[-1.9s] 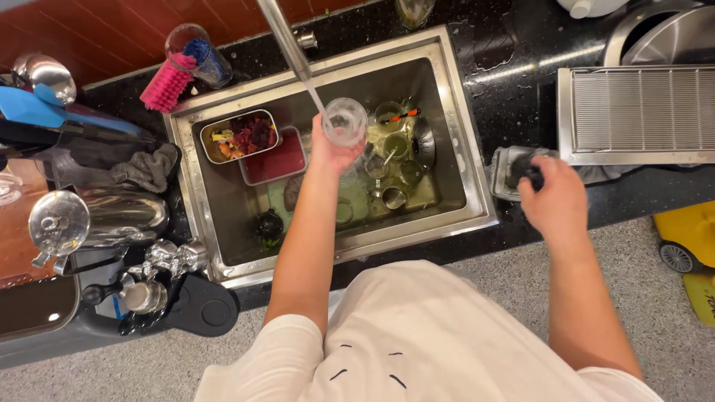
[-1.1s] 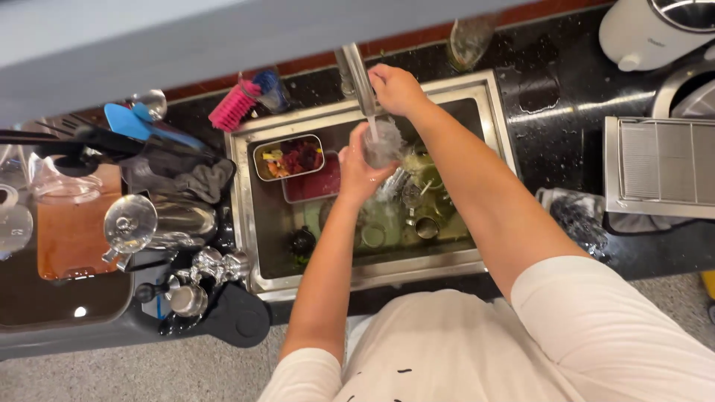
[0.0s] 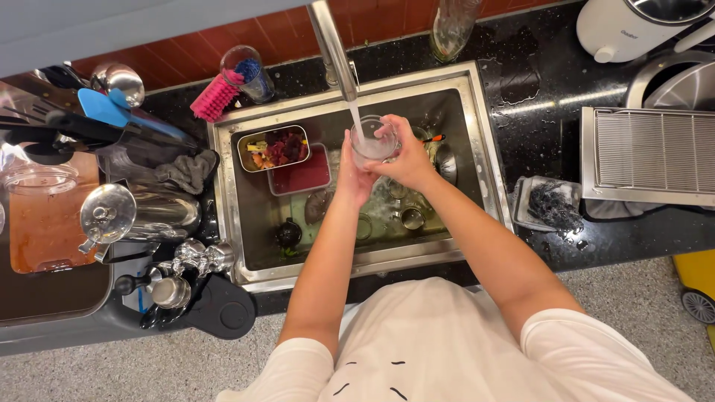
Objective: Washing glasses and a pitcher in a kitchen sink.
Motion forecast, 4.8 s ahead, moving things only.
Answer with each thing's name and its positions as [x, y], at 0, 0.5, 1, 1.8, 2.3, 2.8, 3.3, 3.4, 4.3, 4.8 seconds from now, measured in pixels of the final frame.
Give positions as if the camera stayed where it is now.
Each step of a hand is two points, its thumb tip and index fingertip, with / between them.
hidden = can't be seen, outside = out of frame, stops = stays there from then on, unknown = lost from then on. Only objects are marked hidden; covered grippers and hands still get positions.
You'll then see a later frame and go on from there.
clear drinking glass: [374, 138] [361, 148] [365, 153] [358, 158] [363, 157] [366, 157] [362, 148] [366, 147] [397, 118] [390, 113]
left hand: [344, 134]/[373, 134] [339, 144]/[355, 144] [338, 150]/[359, 147] [333, 153]/[360, 150] [336, 156]/[365, 156] [334, 154]/[366, 158] [374, 153]/[355, 132] [380, 144]/[359, 121] [381, 86]/[365, 95] [363, 103]/[368, 102]
right hand: [367, 170]/[382, 118] [359, 173]/[356, 167] [364, 181]/[359, 174] [361, 186]/[361, 176] [363, 187]/[362, 179] [364, 188]/[362, 180] [373, 156]/[367, 156] [380, 136]/[370, 142] [383, 133]/[377, 132] [374, 137]/[371, 134]

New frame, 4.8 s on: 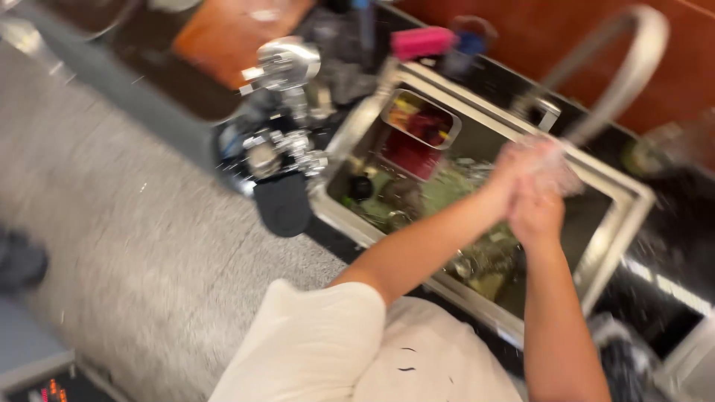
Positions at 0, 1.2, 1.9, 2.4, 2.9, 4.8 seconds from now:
clear drinking glass: [553, 171] [503, 174] [508, 178] [536, 174] [505, 203] hidden
left hand: [538, 144]/[537, 146] [481, 148]/[505, 158] [491, 162]/[503, 166] [531, 132]/[519, 139] [499, 226]/[515, 175] outside
right hand: [522, 178]/[518, 173] [488, 198]/[494, 186] [495, 205]/[491, 187] [514, 184]/[516, 165] [506, 232]/[499, 238] [459, 253]/[467, 257]

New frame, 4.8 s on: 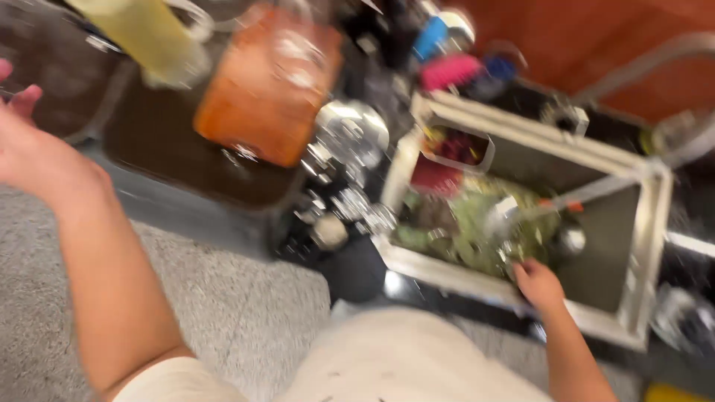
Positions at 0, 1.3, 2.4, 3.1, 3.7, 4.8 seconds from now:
black scrubbing sponge: [684, 320] [684, 320] outside [546, 229] [514, 209] [562, 222]
glass with brown band: hidden [521, 219] [516, 232] [500, 226] [491, 209] [511, 228]
left hand: [31, 90]/[27, 74] [525, 229]/[521, 197] [522, 224]/[514, 208] [498, 206]/[499, 209] [493, 190]/[495, 193] [522, 251]/[505, 209]
right hand: [514, 265]/[518, 266] [697, 347]/[712, 347] [712, 309]/outside [537, 242]/[540, 216] [522, 226]/[513, 204] [550, 228]/[554, 211]

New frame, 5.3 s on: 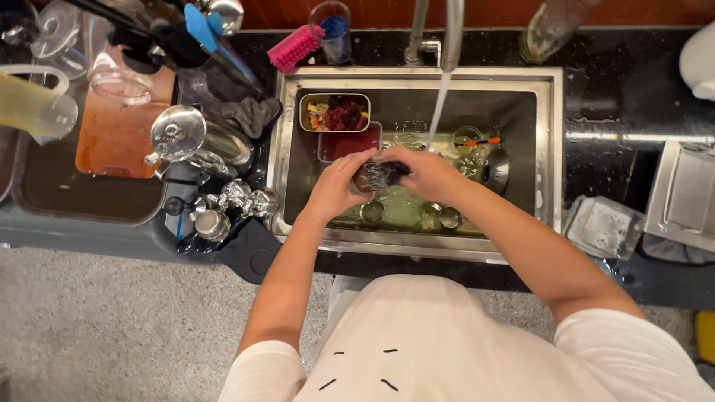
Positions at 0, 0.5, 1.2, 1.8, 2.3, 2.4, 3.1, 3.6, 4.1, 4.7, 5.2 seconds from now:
black scrubbing sponge: [388, 173] [395, 182] [359, 148] [379, 183] [380, 177] [393, 175] [613, 219] [622, 202] stops
glass with brown band: [366, 176] [382, 176] [377, 171] [368, 169] [364, 161] [365, 152] [446, 118] [425, 132] [434, 130] [435, 134] [422, 141]
left hand: [370, 198]/[375, 150] [380, 188]/[393, 150] [365, 155]/[353, 133] [360, 152]/[354, 144] [357, 132]/[358, 130] [361, 129]/[359, 127] [461, 134]/[444, 94] [409, 105]/[422, 114] [415, 121]/[424, 124] [435, 154]/[439, 114] [427, 163]/[418, 129]
right hand: [402, 183]/[384, 164] [390, 204]/[379, 177] [394, 201]/[377, 160] [381, 203]/[372, 177] [388, 192]/[383, 167] [406, 189]/[403, 168] [624, 234]/[629, 220] [583, 209]/[600, 176] [420, 143]/[444, 107] [444, 161]/[430, 142] [420, 151]/[430, 134]

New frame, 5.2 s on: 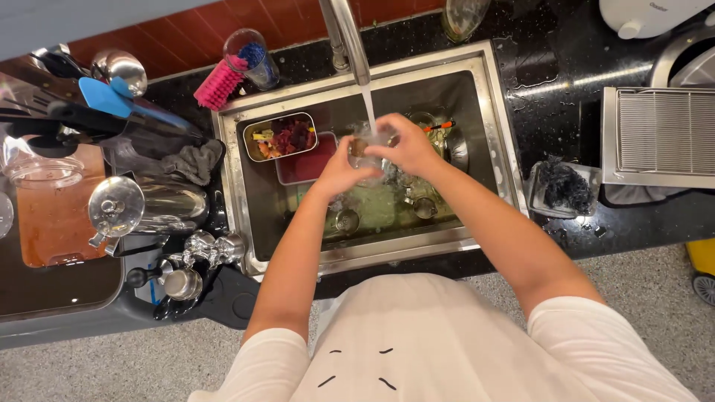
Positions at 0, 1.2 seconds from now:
glass with brown band: [370, 150] [385, 132]
left hand: [379, 172]/[364, 139] [396, 156]/[362, 117]
right hand: [371, 160]/[377, 140] [375, 164]/[385, 122]

